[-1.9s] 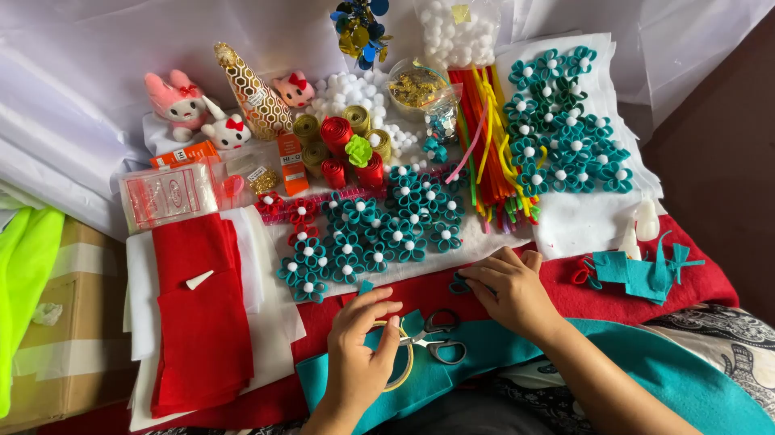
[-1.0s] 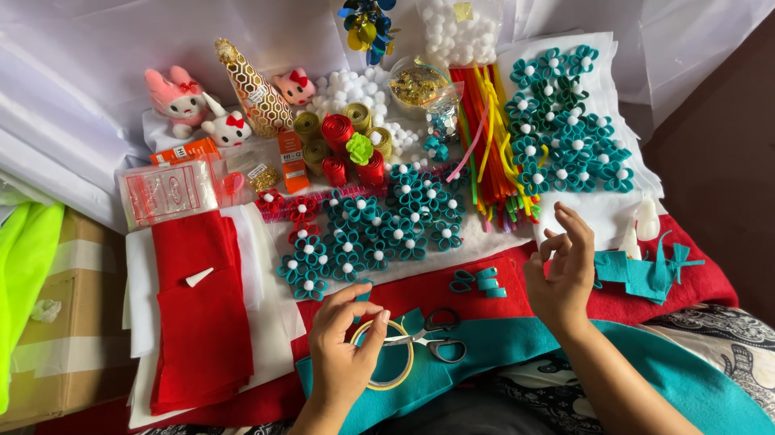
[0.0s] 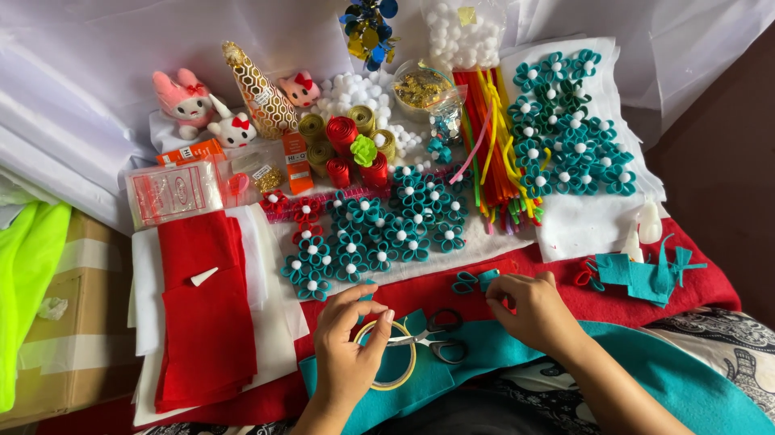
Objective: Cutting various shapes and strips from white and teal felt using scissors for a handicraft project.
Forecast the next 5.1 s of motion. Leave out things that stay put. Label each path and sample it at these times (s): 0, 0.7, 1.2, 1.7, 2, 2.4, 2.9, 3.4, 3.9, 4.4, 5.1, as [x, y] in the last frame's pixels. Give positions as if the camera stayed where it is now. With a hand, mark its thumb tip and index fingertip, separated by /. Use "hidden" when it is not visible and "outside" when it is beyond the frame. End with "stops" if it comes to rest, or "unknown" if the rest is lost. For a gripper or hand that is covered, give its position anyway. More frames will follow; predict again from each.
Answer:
black-handled scissors: [430, 338] [430, 338] [428, 337] [471, 300] [433, 334] [444, 315] [424, 384] [442, 357] [442, 356] stops
roll of yellow tape: [384, 355] [384, 355] [386, 352] [373, 350] [308, 334] [302, 338] stops
short teal felt strip: [366, 291] [365, 299] [364, 300] [364, 300] [364, 300] [364, 300] [371, 291] [386, 292] [411, 295] [413, 297] [416, 301]
left hand: [390, 314]/[385, 312] [374, 312]/[378, 301] [419, 374]/[384, 366] [396, 370]/[381, 380] [343, 333]/[331, 349] [350, 331]/[330, 339] [362, 311]/[375, 302] [386, 304]/[393, 290] [416, 320]/[407, 285] [417, 323]/[406, 276] [423, 326]/[408, 280]
right hand: [490, 302]/[491, 303] [617, 254]/[629, 263] [455, 357]/[445, 324] [478, 319]/[480, 296] [438, 360]/[443, 324] [440, 342]/[456, 315] [434, 392]/[431, 370] [431, 380]/[447, 352] [451, 382]/[428, 367] [449, 378]/[431, 369] [452, 369]/[434, 369]

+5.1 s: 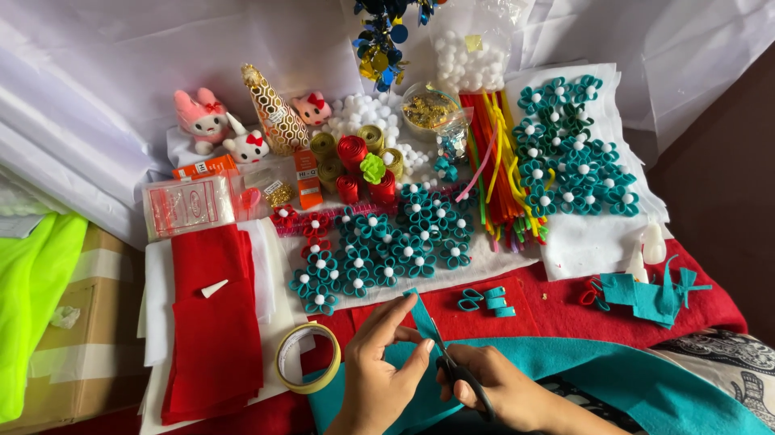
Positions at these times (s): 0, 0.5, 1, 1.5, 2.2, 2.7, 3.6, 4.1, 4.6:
black-handled scissors: [451, 365] [452, 366] [453, 365] [454, 363] [458, 358] [462, 360] stops
short teal felt strip: [421, 315] [420, 313] [422, 314] [420, 311] [431, 312] [433, 307] [436, 312] stops
left hand: [428, 341]/[414, 294] [427, 336]/[412, 291] [433, 339]/[414, 292] [431, 333]/[411, 288] [443, 337]/[423, 289] [434, 325]/[433, 312] [440, 331]/[432, 302] [445, 334]/[438, 306] [446, 335]/[437, 307]
right hand: [458, 385]/[438, 385] [455, 387]/[444, 386] [460, 387]/[445, 385] [454, 383]/[452, 386] [460, 379]/[461, 384] [467, 381]/[456, 385] [465, 377]/[458, 386] stops

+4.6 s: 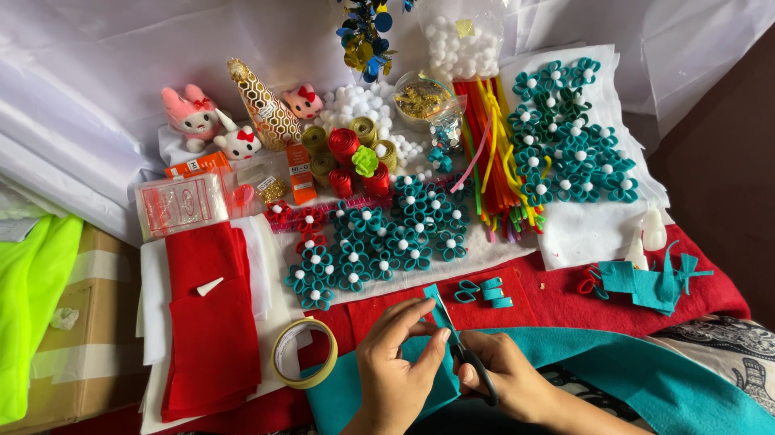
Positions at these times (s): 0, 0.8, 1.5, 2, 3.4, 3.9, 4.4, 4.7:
black-handled scissors: [464, 350] [464, 352] [464, 353] [465, 351] [464, 345] [466, 341] [440, 324] [426, 323]
short teal felt strip: [436, 309] [440, 312] [439, 311] [440, 313] [441, 307] [436, 305] [377, 293] [362, 282]
left hand: [444, 329]/[433, 302] [439, 313]/[438, 321] [439, 313]/[439, 324] [443, 317]/[439, 329] [443, 312]/[440, 323] [437, 308]/[435, 319] [375, 296]/[377, 287] [370, 297]/[354, 268]
right hand: [463, 371]/[462, 376] [464, 373]/[460, 377] [460, 373]/[463, 377] [464, 371]/[455, 372] [457, 366]/[474, 370] [458, 360]/[469, 368] [453, 333]/[453, 316] [446, 327]/[439, 312]

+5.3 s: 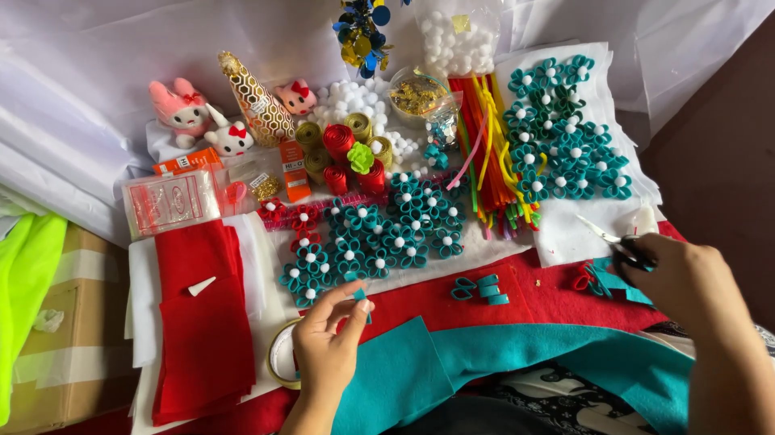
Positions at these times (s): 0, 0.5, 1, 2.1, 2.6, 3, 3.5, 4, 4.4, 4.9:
black-handled scissors: [620, 245] [549, 299] [549, 299] [543, 302] [543, 302] [543, 302] [546, 297] [562, 352] [509, 386] [508, 385]
roll of yellow tape: [295, 354] [295, 354] [295, 354] [378, 325] [447, 370] [432, 374] [404, 375] [419, 369] [429, 381] [433, 388]
short teal felt strip: [360, 296] [375, 305] [405, 346] [410, 327] stops
left hand: [366, 306]/[361, 285] [382, 310]/[379, 297] [426, 351]/[427, 342] [398, 359]/[390, 359] [469, 424]/[430, 393] [441, 407]/[423, 395] [415, 408]/[411, 377] [440, 407]/[415, 379] [447, 417]/[424, 388] [454, 423]/[429, 393]
right hand: [616, 268]/[634, 255] [566, 305]/[567, 300] [569, 320]/[574, 308] [522, 327]/[524, 295] [466, 354]/[466, 353] [539, 287]/[535, 266] [562, 312]/[564, 289] [539, 368]/[545, 341] [512, 411]/[511, 412] [503, 404]/[512, 408]

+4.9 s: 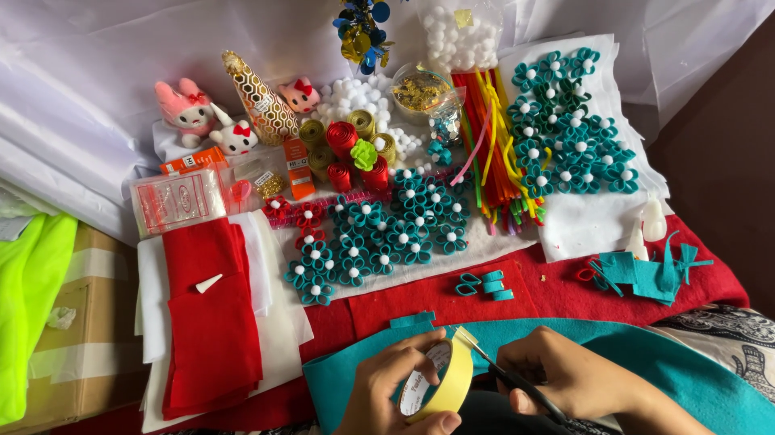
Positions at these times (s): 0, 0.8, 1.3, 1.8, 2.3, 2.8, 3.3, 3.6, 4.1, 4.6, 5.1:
black-handled scissors: [510, 377] [511, 375] [510, 375] [511, 376] [511, 375] [498, 337] [475, 352] [469, 368] [468, 368] [501, 332] [505, 333]
roll of yellow tape: [436, 381] [437, 378] [436, 377] [437, 378] [437, 379] [368, 350] [341, 346] stops
small piece of yellow tape: hidden hidden hidden hidden [462, 335] [463, 317] [440, 349] [426, 328] [438, 326] [461, 345] [458, 350]
left hand: [457, 416]/[432, 387] [458, 413]/[431, 386] [457, 414]/[431, 384] [458, 414]/[432, 384] [457, 413]/[430, 385] [398, 372]/[367, 362] [436, 347]/[435, 349] [419, 328]/[424, 325] [423, 338]/[436, 328] [453, 361]/[459, 347] [459, 357]/[440, 313]
right hand: [505, 397]/[515, 402] [510, 398]/[520, 403] [509, 397]/[527, 397] [507, 399]/[535, 393] [500, 401]/[535, 391] [489, 368]/[507, 350] [491, 368]/[485, 347] [474, 399]/[475, 369] [466, 395]/[464, 388] [468, 352]/[481, 334] [470, 348]/[481, 340]

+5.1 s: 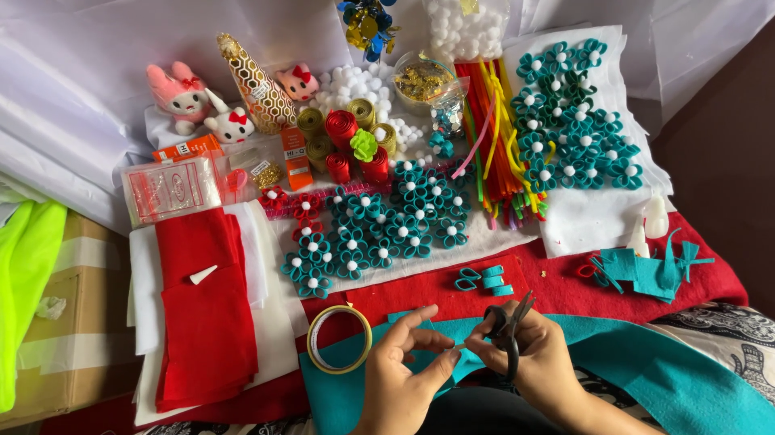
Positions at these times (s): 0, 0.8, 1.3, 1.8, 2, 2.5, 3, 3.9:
black-handled scissors: [509, 331] [501, 332] [500, 336] [466, 364] [465, 360] [466, 358] [470, 353] [561, 282]
small piece of yellow tape: [459, 347] [456, 348] [440, 323] [452, 332] [453, 332] [453, 327] [443, 325] hidden
left hand: [460, 353]/[441, 309] [443, 339]/[425, 303] [429, 323]/[412, 291] [443, 331]/[423, 295] [445, 331]/[425, 295] [444, 328]/[424, 293] [439, 323]/[416, 290] [417, 318]/[402, 283]
right hand: [470, 345]/[481, 336] [472, 355]/[476, 340] [480, 354]/[475, 344] [471, 396]/[453, 392] [466, 392]/[454, 386] [463, 387]/[464, 389] [462, 383]/[467, 378] [514, 287]/[521, 285]

